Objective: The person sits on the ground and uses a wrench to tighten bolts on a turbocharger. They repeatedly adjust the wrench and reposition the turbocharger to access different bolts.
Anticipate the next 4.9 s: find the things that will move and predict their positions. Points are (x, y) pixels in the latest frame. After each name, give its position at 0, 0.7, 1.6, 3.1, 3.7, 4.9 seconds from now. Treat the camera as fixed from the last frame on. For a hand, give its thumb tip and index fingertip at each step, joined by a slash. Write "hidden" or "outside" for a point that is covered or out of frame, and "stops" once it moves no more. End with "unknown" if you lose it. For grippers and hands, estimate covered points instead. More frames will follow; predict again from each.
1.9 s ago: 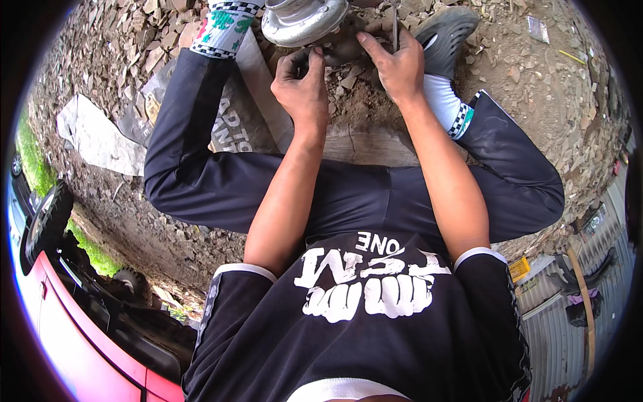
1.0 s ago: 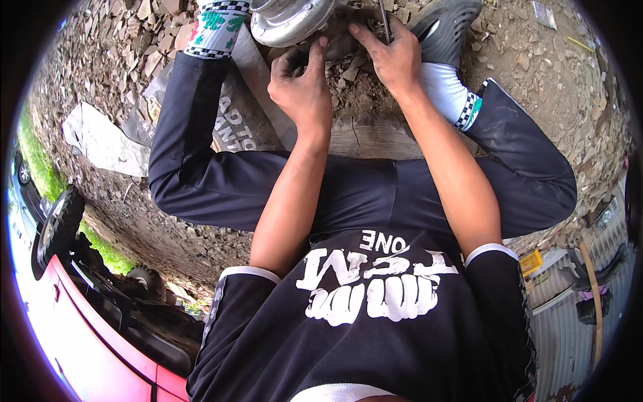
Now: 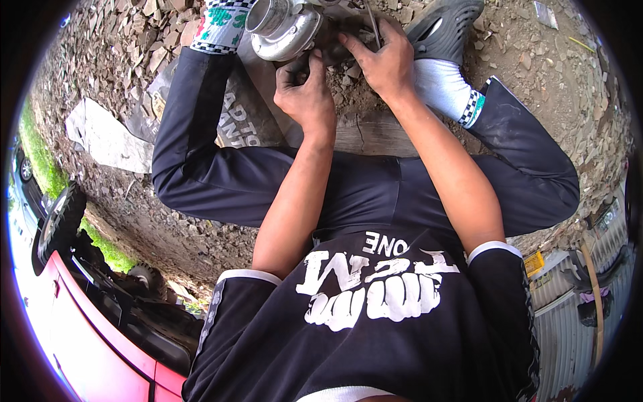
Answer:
metal turbocharger: (306, 28) (305, 32) (305, 38) (305, 42) (306, 41) (299, 42)
silver wrench: (376, 31) (375, 32) (364, 39) (365, 40) (367, 35) (343, 53)
left hand: (315, 51)/(308, 59) (314, 52)/(307, 57) (317, 59)/(304, 64) (318, 57)/(307, 62) (317, 60)/(306, 62) (305, 64)/(305, 50)

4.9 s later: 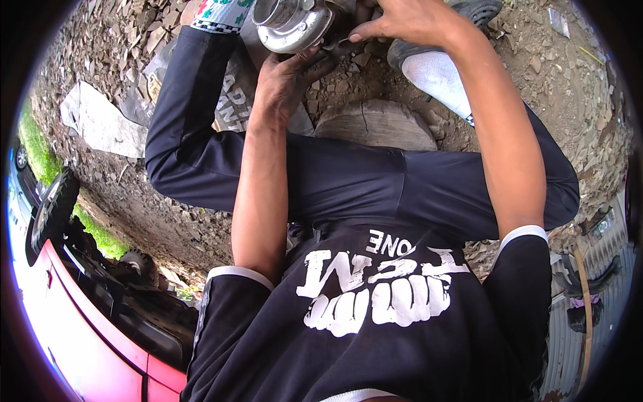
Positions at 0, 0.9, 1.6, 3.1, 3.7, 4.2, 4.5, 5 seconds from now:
silver wrench: (354, 38) (352, 56) (317, 102) (355, 51) (339, 77) (312, 86) (345, 101) (360, 93)
left hand: (312, 47)/(312, 34) (303, 47)/(309, 35) (307, 49)/(310, 36) (308, 48)/(312, 35) (306, 46)/(311, 36) (300, 50)/(302, 39) stops
right hand: (363, 31)/(364, 13) (356, 55)/(365, 54) (316, 136)/(305, 123) (364, 47)/(351, 44) (339, 89)/(333, 60) (294, 103)/(301, 68) (338, 115)/(330, 98) (363, 99)/(348, 94)

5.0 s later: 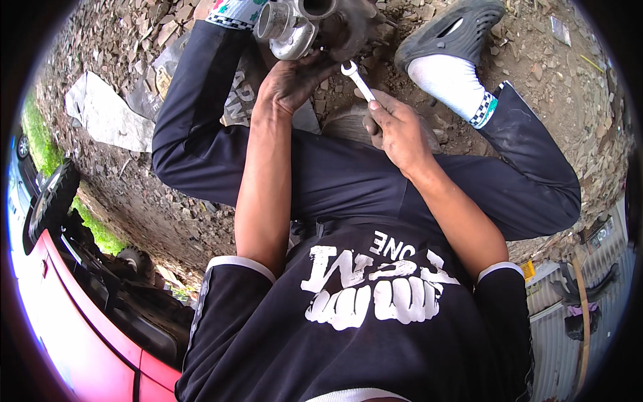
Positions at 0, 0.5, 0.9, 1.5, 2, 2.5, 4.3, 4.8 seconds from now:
metal turbocharger: (315, 26) (334, 11) outside outside outside outside hidden hidden
silver wrench: (368, 94) (420, 61) outside (409, 3) (441, 51) (407, 72) (459, 11) (456, 15)
left hand: (311, 52)/(317, 42) (334, 37)/(337, 22) (298, 18)/(323, 20) outside outside outside unknown
right hand: (371, 100)/(356, 96) (425, 72)/(408, 67) outside outside/(406, 3) (443, 66)/(441, 68) (422, 85)/(414, 59) (420, 14)/(441, 31) (415, 20)/(437, 34)

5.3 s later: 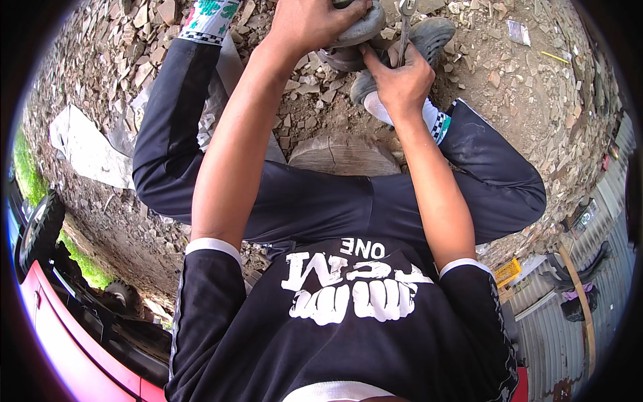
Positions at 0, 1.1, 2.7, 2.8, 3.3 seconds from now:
metal turbocharger: (355, 30) (354, 33) (344, 28) stops
silver wrench: (403, 42) (397, 44) (401, 47) (400, 46) (389, 28)
left hand: (364, 3)/outside (364, 4)/outside (356, 44)/(308, 2) stops
right hand: (363, 47)/(385, 53) (363, 50)/(379, 54) (404, 52)/(402, 40) (403, 51)/(400, 39) (384, 10)/(384, 2)

